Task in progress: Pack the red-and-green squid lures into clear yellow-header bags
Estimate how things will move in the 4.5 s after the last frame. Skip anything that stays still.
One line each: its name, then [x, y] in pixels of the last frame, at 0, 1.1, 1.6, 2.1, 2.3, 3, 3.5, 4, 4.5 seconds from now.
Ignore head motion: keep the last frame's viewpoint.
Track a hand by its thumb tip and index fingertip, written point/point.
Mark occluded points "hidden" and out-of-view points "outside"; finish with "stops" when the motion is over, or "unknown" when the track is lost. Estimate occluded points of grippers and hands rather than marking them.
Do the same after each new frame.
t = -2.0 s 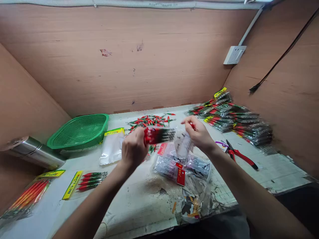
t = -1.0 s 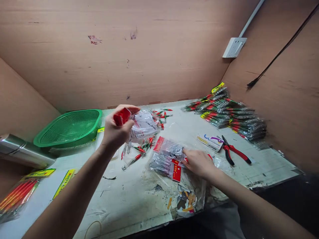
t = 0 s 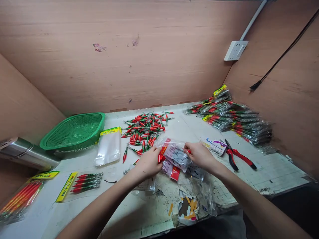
crumpled red-header plastic packets: [146, 179] [136, 179] [127, 142] [108, 124] [112, 133] [157, 203] [164, 200] [139, 162] [129, 158]
empty red-header plastic packet: [197, 171] hidden [159, 124] [195, 149] [210, 178] [214, 187] [220, 188] [215, 185] [208, 183]
red-header lure packet: [174, 155] [156, 162] [143, 119] [115, 99] [120, 117] hidden hidden hidden hidden
red-header lure packet: [194, 168] [194, 168] [194, 168] [194, 168] [183, 160] [186, 161] [193, 175] [169, 169] [160, 173]
left hand: [161, 163]/[163, 150] [145, 145]/[144, 137] [138, 121]/[135, 126] [115, 100]/[111, 110] [114, 117]/[106, 124] [174, 183]/[181, 181] [175, 171]/[177, 174] [157, 177]/[159, 182] [144, 189]/[145, 190]
right hand: [186, 151]/[185, 153] [172, 175]/[172, 170] [150, 108]/[152, 112] [173, 137]/[177, 140] [188, 170]/[191, 165] [194, 174]/[198, 165] [204, 178]/[205, 179] [193, 175]/[191, 174] [183, 167]/[176, 160]

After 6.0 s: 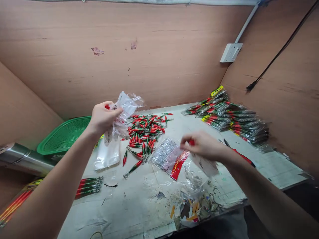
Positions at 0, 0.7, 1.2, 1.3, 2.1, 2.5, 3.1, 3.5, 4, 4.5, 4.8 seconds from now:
crumpled red-header plastic packets: [119, 119] [146, 186] [147, 188] [146, 189] [137, 140] [133, 160] [154, 165] [153, 168] [159, 172] [155, 176] [152, 181]
red-header lure packet: [168, 159] [185, 159] [187, 158] [188, 160] [154, 113] [166, 103] hidden hidden hidden hidden hidden
red-header lure packet: hidden hidden [175, 151] [175, 151] [175, 151] [175, 151] [175, 151] [182, 148] [179, 146] [225, 140] [243, 143]
large clear plastic bag: [192, 181] [192, 181] [192, 181] [192, 181] [192, 181] [192, 181] [188, 172] [187, 171] [184, 164] [183, 161] [193, 157]
left hand: [124, 109]/[115, 112] [170, 172]/[167, 159] [171, 166]/[168, 166] [170, 165]/[166, 169] [144, 115]/[143, 123] [154, 140]/[154, 139] [176, 171]/[174, 143] [172, 161]/[170, 156] [171, 156]/[169, 154] [169, 153]/[165, 150] [183, 154]/[176, 139]
right hand: [180, 146]/[181, 148] [184, 144]/[184, 148] [183, 144]/[196, 146] [186, 149]/[201, 150] [151, 105]/[159, 110] [168, 95]/[167, 99] [192, 164]/[191, 161] [193, 162]/[192, 163] [186, 154]/[184, 155] [226, 124]/[227, 130] [217, 136]/[228, 138]

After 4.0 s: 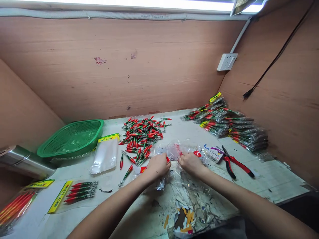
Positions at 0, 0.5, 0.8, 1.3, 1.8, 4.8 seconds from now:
crumpled red-header plastic packets: [155, 179] [150, 183] [143, 188] [145, 187] [143, 194] [216, 174]
red-header lure packet: [172, 153] [208, 150] [216, 155] hidden hidden hidden
large clear plastic bag: [179, 171] [178, 168] [183, 165] stops
left hand: [168, 163]/[166, 161] [165, 160]/[162, 156] [174, 161]/[170, 146] [175, 160]/[173, 159] [170, 167]/[165, 171] [170, 143]/[169, 142]
right hand: [183, 160]/[181, 162] [219, 132]/[221, 138] [209, 144]/[222, 146] [205, 185]/[224, 180] [201, 194]/[224, 201] [218, 165]/[220, 157]

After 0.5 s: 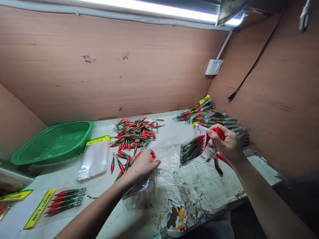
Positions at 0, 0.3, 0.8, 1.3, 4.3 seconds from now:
crumpled red-header plastic packets: [142, 185] [134, 189] [137, 188] [134, 196] [205, 171]
red-header lure packet: [195, 147] [201, 151] hidden hidden hidden
left hand: [157, 160]/[154, 156] [165, 160]/[161, 146] [167, 159]/[165, 159] [162, 167]/[157, 171] [162, 143]/[161, 142]
right hand: [207, 131]/[208, 137] [198, 142]/[209, 144] [194, 181]/[211, 175] [191, 190]/[211, 194] [206, 162]/[208, 155]

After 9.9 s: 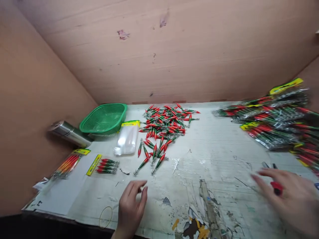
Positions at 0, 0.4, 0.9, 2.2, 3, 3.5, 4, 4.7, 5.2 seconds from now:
red-and-black pliers: [277, 186] [277, 186] [277, 186] [277, 186] [183, 182] [172, 151] [171, 135] [209, 138] [255, 170]
left hand: [145, 188]/[148, 182] [156, 150]/[153, 151] [157, 143]/[155, 145] [142, 171]/[144, 169] [143, 167]/[144, 166] [149, 147]/[150, 148] [152, 132]/[151, 132] [150, 131]/[151, 133] [154, 141]/[153, 140]
right hand: [234, 179]/[235, 174] [159, 162]/[160, 167] [162, 152]/[162, 156] [227, 166]/[233, 169] [194, 195]/[193, 195] [178, 157]/[178, 159] [176, 140]/[176, 142] [216, 144]/[218, 149] [214, 154]/[217, 149]

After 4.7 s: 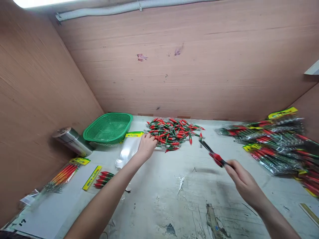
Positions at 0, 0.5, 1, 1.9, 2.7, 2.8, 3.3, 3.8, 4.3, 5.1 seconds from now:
red-and-black pliers: [216, 157] [264, 196] [264, 196] [264, 196] [264, 196] [264, 196] [264, 196] [264, 196] [260, 194] [201, 200]
red-and-green squid lure: hidden hidden hidden [180, 172] [179, 171] [179, 171] [168, 165] [164, 166] stops
red-and-green squid lure: hidden hidden hidden [193, 171] [186, 177] [185, 177] [189, 174] [182, 174] [182, 179] [185, 181]
left hand: [155, 144]/[156, 146] [158, 155]/[157, 154] [160, 153]/[158, 152] [183, 174]/[182, 175] [183, 178]/[180, 177] [183, 178]/[180, 177] [165, 167]/[169, 166] [184, 180]/[186, 179] [186, 179]/[187, 180] [189, 185]/[187, 183]
right hand: [225, 165]/[226, 171] [222, 175]/[224, 170] [173, 146]/[171, 149] [196, 173]/[191, 171] [187, 181]/[183, 179] [187, 180]/[183, 179] [188, 180]/[187, 178] [185, 182]/[187, 184] [256, 202]/[263, 200] [204, 207]/[201, 211]

